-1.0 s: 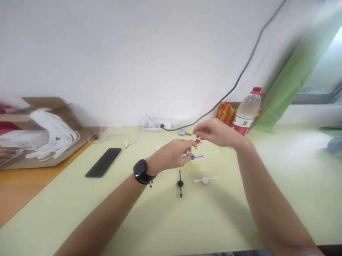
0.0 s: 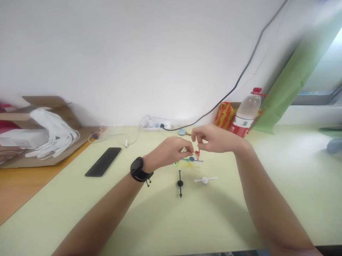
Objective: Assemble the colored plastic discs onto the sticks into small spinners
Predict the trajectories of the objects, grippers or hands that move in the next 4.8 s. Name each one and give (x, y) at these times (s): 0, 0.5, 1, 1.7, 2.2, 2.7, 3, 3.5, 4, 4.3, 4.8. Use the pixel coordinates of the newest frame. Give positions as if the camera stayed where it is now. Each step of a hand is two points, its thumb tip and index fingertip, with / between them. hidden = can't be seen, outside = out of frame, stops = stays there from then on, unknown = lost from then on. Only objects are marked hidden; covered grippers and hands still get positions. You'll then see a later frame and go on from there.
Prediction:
clear plastic bag of spinners: (189, 161) (186, 160) (186, 148) (172, 150) (168, 155) (175, 164) (175, 166) (175, 165) (175, 165) (174, 166) (170, 163)
red spinner: (198, 153) (191, 160) hidden hidden hidden hidden hidden hidden hidden hidden hidden
black spinner: (180, 183) (180, 183) (180, 183) (180, 183) (176, 186) (188, 135) (183, 142) (182, 156) (181, 157) (180, 163) hidden
left hand: (191, 153)/(193, 157) (186, 150)/(189, 153) (183, 131)/(179, 118) (178, 154)/(177, 148) (173, 158)/(171, 151) (184, 175)/(182, 163) (182, 173)/(182, 162) (182, 172)/(182, 163) (182, 172)/(181, 162) (183, 176)/(183, 162) (180, 171)/(178, 158)
right hand: (203, 146)/(197, 145) (195, 150)/(198, 151) (197, 134)/(195, 137) (196, 134)/(196, 138) (182, 190)/(181, 190) (190, 134)/(193, 135) (186, 139)/(193, 142) (183, 150)/(187, 157) (182, 149)/(184, 156) (182, 150)/(182, 152) (206, 179)/(204, 171)

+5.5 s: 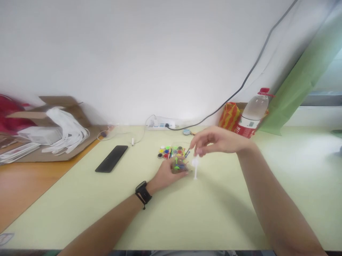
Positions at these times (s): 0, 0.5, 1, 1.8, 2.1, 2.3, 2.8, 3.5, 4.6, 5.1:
clear plastic bag of spinners: (181, 166) (180, 167) (181, 167) (185, 170) (186, 172) (185, 174) (187, 180) (182, 177) (188, 173) (187, 177)
white spinner: (196, 162) (188, 143) (185, 152) (187, 167) (187, 168) (187, 171) (189, 177) (184, 175) (188, 172) (187, 174)
left hand: (189, 174)/(188, 161) (188, 172)/(187, 163) (189, 173)/(187, 167) (185, 161)/(187, 159) (183, 159)/(184, 162) (183, 160)/(182, 163) (185, 167)/(182, 170) (178, 157)/(178, 156) (174, 152)/(177, 156) (182, 160)/(182, 159)
right hand: (200, 155)/(191, 151) (191, 139)/(186, 142) (183, 153)/(179, 157) (197, 150)/(193, 145) (194, 155)/(194, 159) (196, 154)/(194, 157) (194, 156)/(196, 160) (192, 162)/(192, 160) (197, 158)/(195, 154) (193, 157)/(191, 158)

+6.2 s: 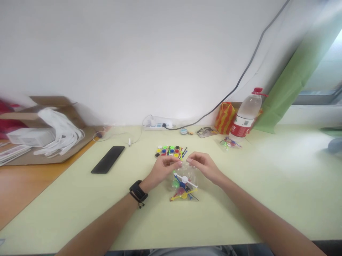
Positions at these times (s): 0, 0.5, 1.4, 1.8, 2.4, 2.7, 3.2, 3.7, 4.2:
clear plastic bag of spinners: (184, 183) (185, 185) (184, 180) (186, 178) (185, 177) (184, 176) (184, 175) (184, 172) (184, 172)
white spinner: (185, 179) (186, 181) (185, 175) (186, 174) (185, 173) (184, 172) (184, 171) (184, 168) (183, 167)
left hand: (182, 164)/(183, 164) (182, 163)/(182, 165) (179, 159)/(178, 160) (181, 163)/(179, 160) (178, 161)/(179, 157) (176, 160)/(177, 157) (178, 160)/(178, 153) (174, 159)/(176, 157) (177, 160)/(178, 159)
right hand: (188, 161)/(188, 165) (186, 163)/(188, 167) (188, 164)/(189, 164) (189, 161)/(190, 161) (191, 160)/(188, 158) (192, 160)/(188, 157) (191, 159)/(188, 154) (194, 158)/(190, 158) (191, 159)/(189, 157)

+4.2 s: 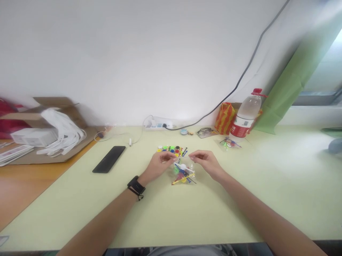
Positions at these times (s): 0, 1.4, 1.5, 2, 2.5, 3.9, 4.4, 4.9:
clear plastic bag of spinners: (184, 171) (183, 176) (185, 177) (186, 182) (186, 185) (204, 155) (232, 151) (240, 156)
white spinner: (183, 167) (183, 170) (184, 171) (184, 175) (185, 178) hidden hidden hidden
left hand: (177, 160)/(178, 159) (181, 164)/(182, 166) (181, 164)/(182, 167) (184, 170)/(185, 172) (184, 170)/(182, 173) (184, 172)/(180, 176) (182, 169)/(180, 172) (174, 161)/(177, 157)
right hand: (191, 158)/(189, 157) (186, 163)/(187, 168) (187, 163)/(187, 169) (185, 168)/(186, 171) (187, 170)/(192, 175) (202, 167)/(201, 170) (226, 163)/(224, 162) (216, 154)/(214, 153)

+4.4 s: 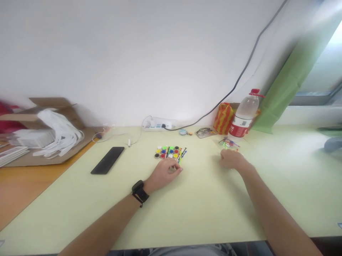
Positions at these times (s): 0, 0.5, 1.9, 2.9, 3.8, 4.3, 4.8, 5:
clear plastic bag of spinners: (231, 151) (239, 155) stops
red plastic disc: hidden hidden (183, 152) (185, 156) (185, 162) (181, 161) stops
left hand: (182, 169)/(180, 172) (174, 161)/(176, 157) (181, 166)/(178, 150) (180, 160)/(183, 153) (186, 171)/(189, 164) (182, 163)/(184, 162) (182, 164)/(185, 159) (182, 164)/(185, 163)
right hand: (225, 163)/(223, 161) (215, 154)/(213, 153) (184, 168)/(181, 153) (189, 165)/(185, 156) (190, 162)/(188, 157) (194, 161)/(191, 151) (200, 156)/(197, 157) (201, 155)/(199, 156)

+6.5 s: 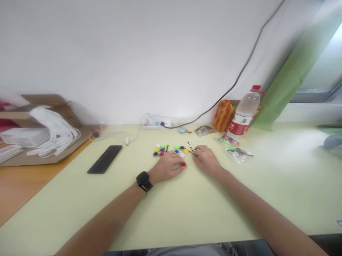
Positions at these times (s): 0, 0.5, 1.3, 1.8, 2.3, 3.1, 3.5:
red plastic disc: (184, 164) (185, 166) (185, 168) (185, 167) (186, 168) (186, 172) (185, 172)
red plastic stick: (193, 154) (194, 155) (185, 163) (185, 165) (186, 167) (186, 171) (185, 171)
left hand: (184, 167)/(186, 166) (185, 170)/(188, 168) (182, 163)/(185, 157) (179, 166)/(183, 168) (180, 167)/(184, 168) (180, 172)/(182, 171) (175, 157)/(176, 163)
right hand: (195, 157)/(193, 157) (195, 156)/(192, 155) (188, 166)/(184, 161) (192, 167)/(188, 170) (192, 168)/(189, 168) (191, 171)/(192, 169) (198, 162)/(201, 171)

